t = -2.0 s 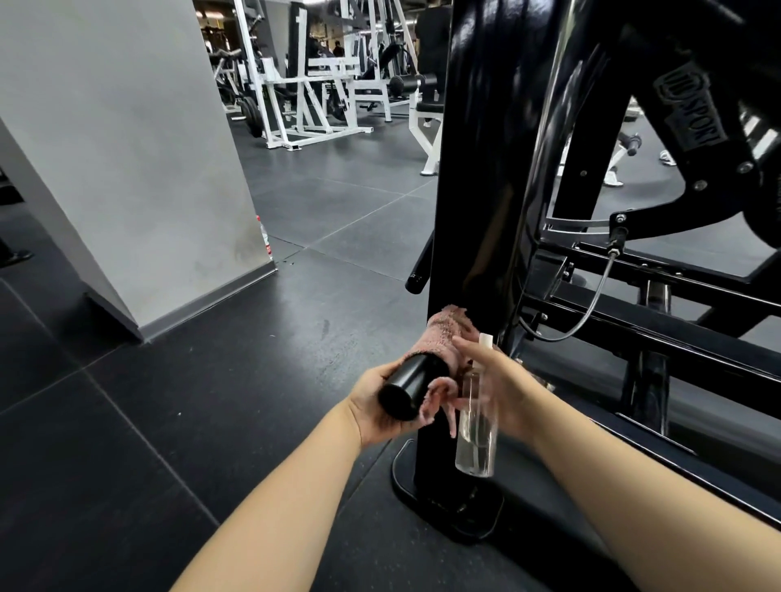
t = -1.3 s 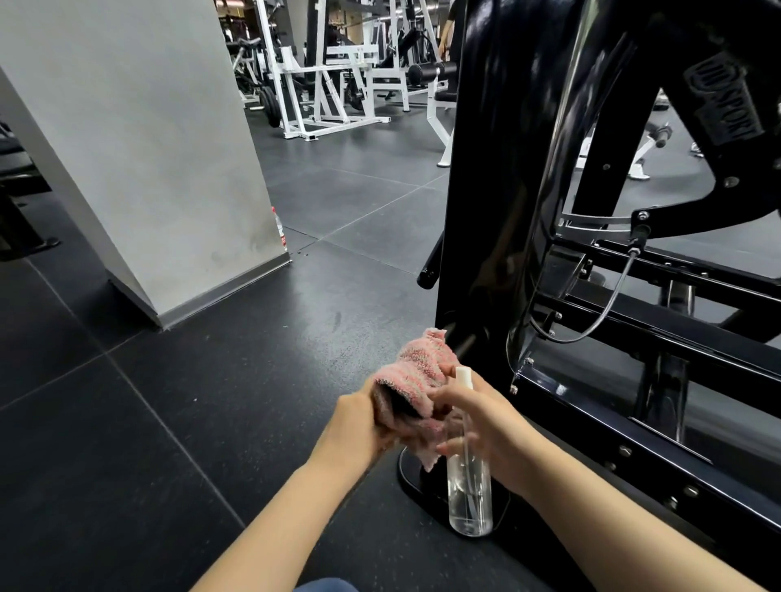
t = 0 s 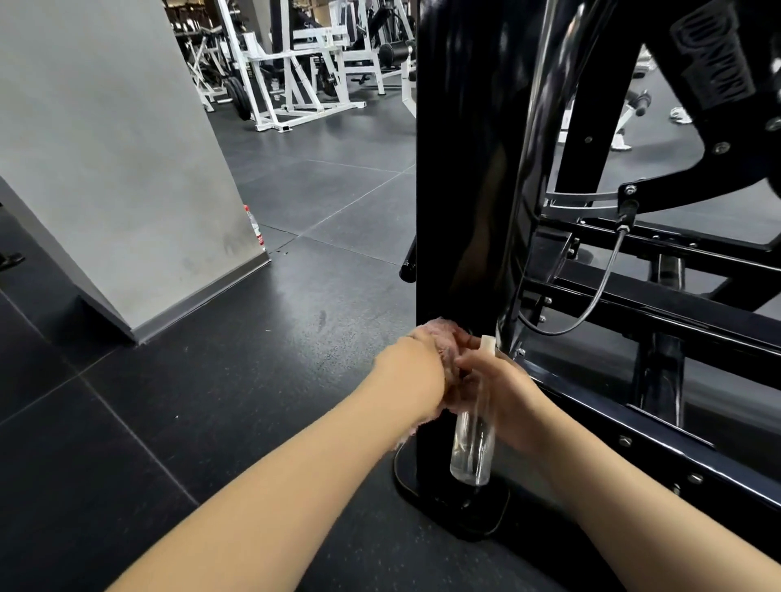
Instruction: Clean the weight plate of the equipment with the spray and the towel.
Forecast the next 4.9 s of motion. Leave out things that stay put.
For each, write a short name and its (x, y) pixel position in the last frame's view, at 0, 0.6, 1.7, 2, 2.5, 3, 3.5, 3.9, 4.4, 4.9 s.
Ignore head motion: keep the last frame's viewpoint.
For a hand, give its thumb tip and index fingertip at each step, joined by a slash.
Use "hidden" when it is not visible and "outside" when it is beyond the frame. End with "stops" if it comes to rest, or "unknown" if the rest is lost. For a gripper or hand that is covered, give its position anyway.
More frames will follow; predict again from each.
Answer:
pink towel: (442, 352) (424, 358) (409, 390) (444, 357) (421, 380) (432, 367) (429, 373) (422, 391) (456, 142) outside
clear spray bottle: (476, 419) (468, 415) (463, 446) (487, 425) (486, 408) (475, 402) (471, 422) (451, 475) (541, 247) outside
left hand: (415, 376)/(404, 339) (461, 350)/(449, 374) (394, 452)/(398, 417) (429, 373)/(425, 353) (451, 353)/(442, 330) (441, 299)/(427, 336) (430, 328)/(428, 339) (392, 383)/(384, 357) (436, 28)/(417, 54) unknown
right hand: (448, 367)/(437, 351) (450, 356)/(438, 343) (430, 381)/(413, 369) (459, 369)/(450, 361) (437, 328)/(444, 355) (437, 333)/(431, 357) (435, 341)/(431, 370) (415, 383)/(397, 417) (469, 85)/(467, 154) unknown

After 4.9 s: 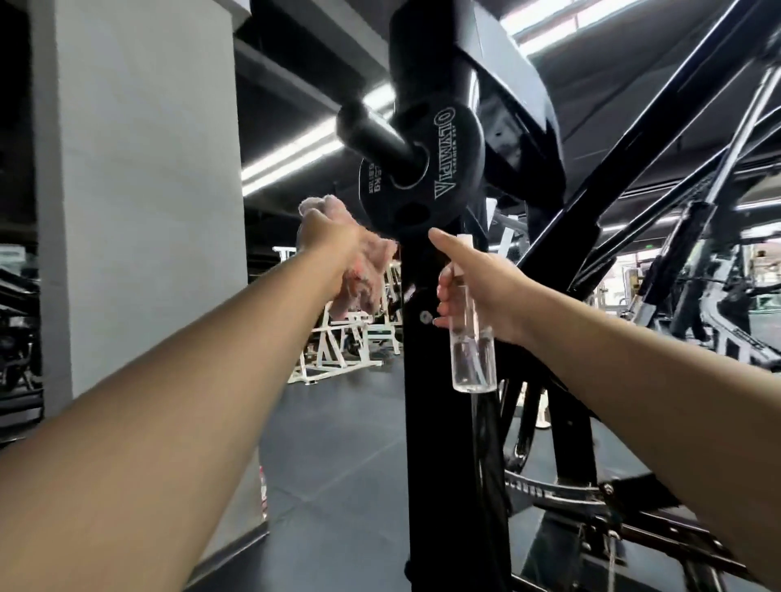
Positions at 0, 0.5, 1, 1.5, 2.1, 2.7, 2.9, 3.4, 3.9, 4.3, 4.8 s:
pink towel: (361, 266) (375, 108) (367, 120) (302, 164) (343, 171) (350, 195) (345, 203) (340, 221) (341, 156) (358, 101) (377, 80)
clear spray bottle: (471, 323) (465, 185) (442, 111) (444, 130) (402, 69) (423, 101) (434, 133) (452, 157) (425, 174) (404, 93) (428, 34)
black 2.5 kg weight plate: (417, 165) (417, 165) (417, 165) (417, 165) (417, 165) (360, 113) (335, 92) (276, 1) stops
left hand: (348, 211)/(342, 211) (389, 124)/(379, 118) (390, 142)/(377, 129) (285, 146)/(292, 152) (346, 140)/(351, 148) (394, 137)/(391, 158) (383, 147)/(381, 169) (361, 176)/(367, 192) (351, 115)/(359, 125) (356, 40)/(376, 62) (363, 84)/(379, 55)
right hand: (427, 231)/(442, 279) (464, 100)/(450, 145) (439, 87)/(420, 86) (434, 111)/(421, 112) (377, 78)/(382, 96) (445, 80)/(417, 104) (460, 106)/(430, 125) (480, 124)/(446, 134) (451, 143)/(420, 165) (381, 99)/(397, 98) (422, 56)/(402, 39)

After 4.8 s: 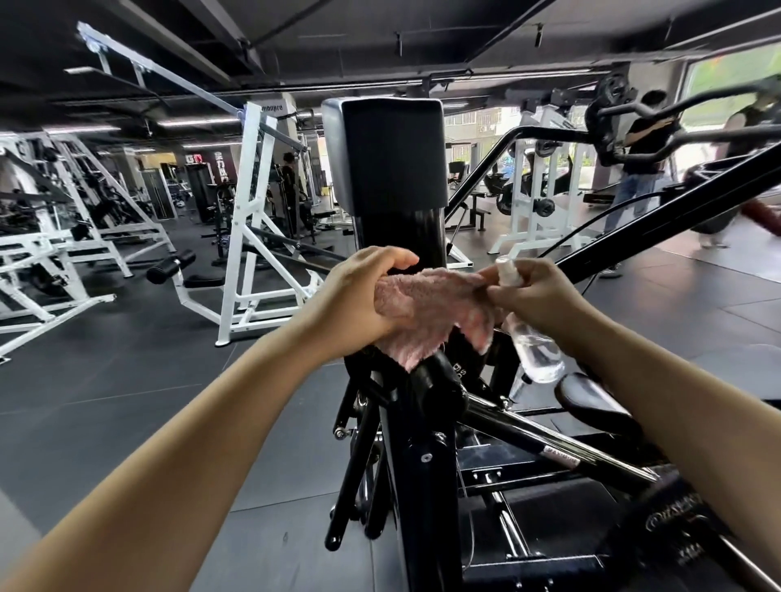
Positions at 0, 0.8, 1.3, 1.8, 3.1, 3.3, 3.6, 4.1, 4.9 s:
pink towel: (430, 312) (427, 307) (419, 379) (427, 376) (428, 382) (426, 380) (434, 363) (445, 382) (439, 402)
clear spray bottle: (528, 330) (577, 272) (591, 387) (501, 355) (522, 391) (510, 396) (491, 384) (501, 425) (488, 414)
left hand: (413, 316)/(415, 262) (321, 274)/(350, 254) (320, 369)/(353, 387) (398, 396)/(404, 432) (388, 345)/(392, 367) (399, 336)/(437, 377) (426, 322)/(451, 345) (430, 337)/(453, 347) (445, 400)/(424, 370)
right hand: (480, 296)/(471, 285) (521, 213)/(527, 232) (539, 365)/(517, 368) (442, 347)/(435, 339) (446, 363)/(427, 339) (442, 370)/(420, 349) (426, 357)/(420, 353) (435, 365)/(434, 375) (446, 413)/(439, 362)

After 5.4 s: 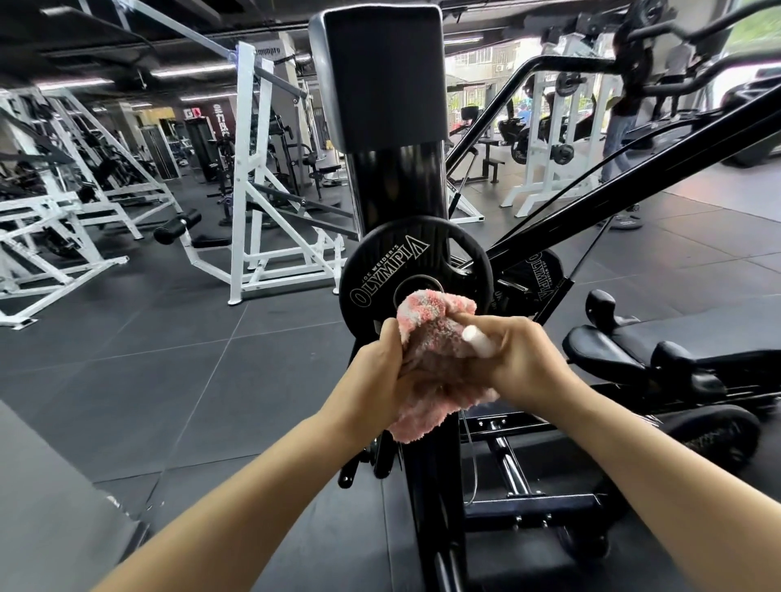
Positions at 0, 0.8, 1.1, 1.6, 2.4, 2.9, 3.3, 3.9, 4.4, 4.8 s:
pink towel: (433, 354) (443, 338) (441, 337) (457, 376) (428, 310) (413, 311) (406, 315) (401, 317) (364, 332) (365, 345)
clear spray bottle: (488, 349) (494, 342) (496, 362) (541, 378) (470, 241) (478, 243) (515, 347) (448, 234) (443, 231) (443, 229)
black 2.5 kg weight plate: (416, 290) (416, 290) (416, 290) (416, 290) (440, 278) (429, 288) (426, 293) stops
left hand: (432, 348)/(419, 345) (427, 287)/(452, 290) (419, 284)/(448, 296) (435, 308)/(454, 347) (414, 257)/(402, 213) (405, 278)/(383, 228) (382, 292)/(357, 246) (376, 265)/(364, 228) (354, 286)/(365, 275) (359, 280)/(366, 276)
right hand: (451, 362)/(430, 322) (418, 293)/(417, 283) (425, 300)/(429, 312) (447, 350)/(458, 348) (440, 240)/(441, 217) (458, 248)/(452, 226) (471, 306)/(469, 291) (424, 231)/(427, 204) (421, 230)/(426, 222) (415, 233)/(421, 208)

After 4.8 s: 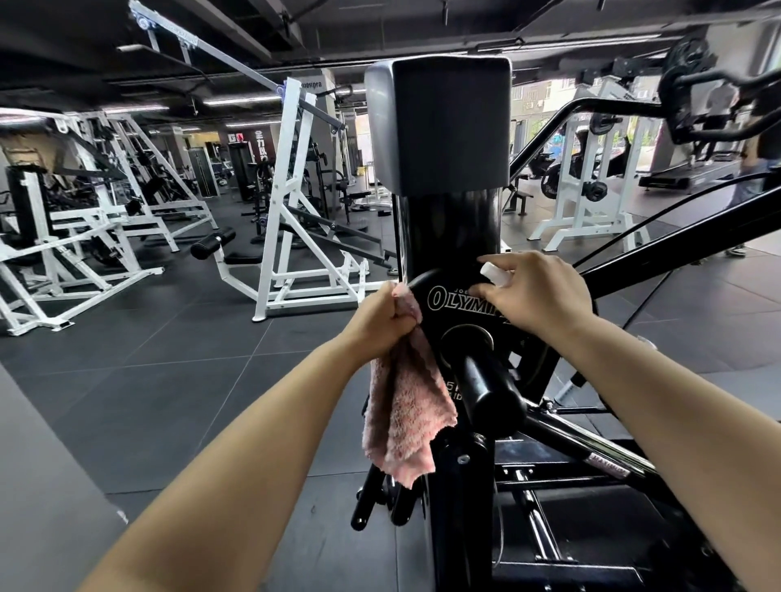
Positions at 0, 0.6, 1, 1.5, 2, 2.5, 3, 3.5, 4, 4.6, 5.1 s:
pink towel: (406, 393) (415, 396) (409, 386) (424, 398) (421, 410) (411, 386) (406, 382) (391, 401) (420, 355) (415, 397) (432, 351)
clear spray bottle: (498, 277) (489, 274) (489, 271) (485, 269) (481, 271) (492, 271) (497, 273) (539, 302) (505, 288) (515, 287) (528, 295)
left hand: (403, 323)/(412, 320) (400, 302)/(398, 290) (402, 342)/(416, 323) (392, 315)/(396, 313) (395, 369)/(384, 330) (403, 345)/(391, 329) (403, 381)/(417, 339) (362, 317)/(358, 281) (431, 301)/(410, 279) (395, 344)/(401, 346) (462, 310)/(417, 272)
right hand: (468, 280)/(474, 253) (464, 277)/(467, 265) (460, 278)/(469, 267) (454, 280)/(461, 264) (451, 279)/(460, 264) (460, 278)/(472, 264) (463, 277)/(475, 259) (506, 301)/(517, 275) (473, 291)/(485, 249) (479, 289)/(497, 252) (495, 291)/(511, 263)

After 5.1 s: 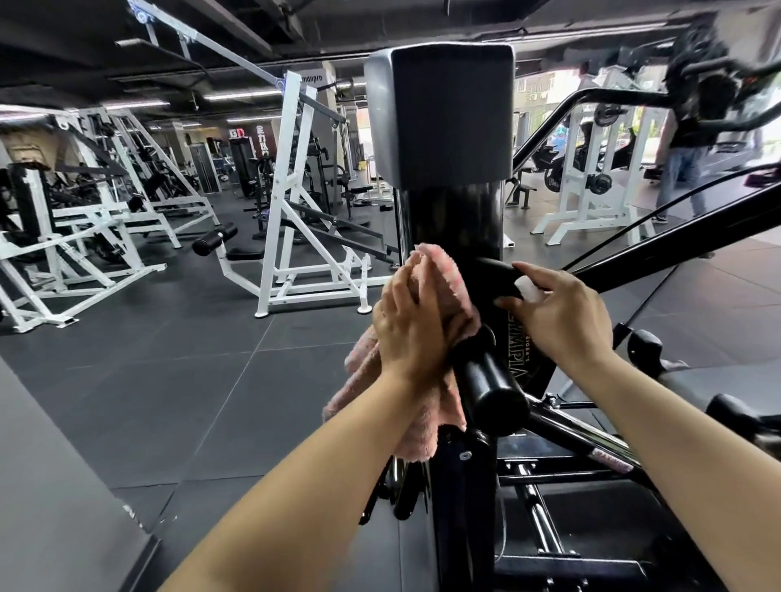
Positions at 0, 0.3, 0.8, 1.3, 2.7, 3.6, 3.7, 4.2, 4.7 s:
pink towel: (433, 348) (434, 347) (434, 345) (421, 360) (406, 380) (427, 376) (418, 331) (431, 306) (421, 384)
clear spray bottle: (531, 290) (539, 298) (489, 286) (537, 299) (487, 299) (526, 319) (529, 334) (509, 339) (508, 338)
right hand: (497, 287)/(514, 258) (501, 297)/(521, 268) (475, 277)/(473, 233) (506, 294)/(518, 258) (470, 301)/(465, 248) (505, 313)/(529, 265) (508, 325)/(535, 262) (492, 329)/(500, 272) (497, 325)/(501, 268)

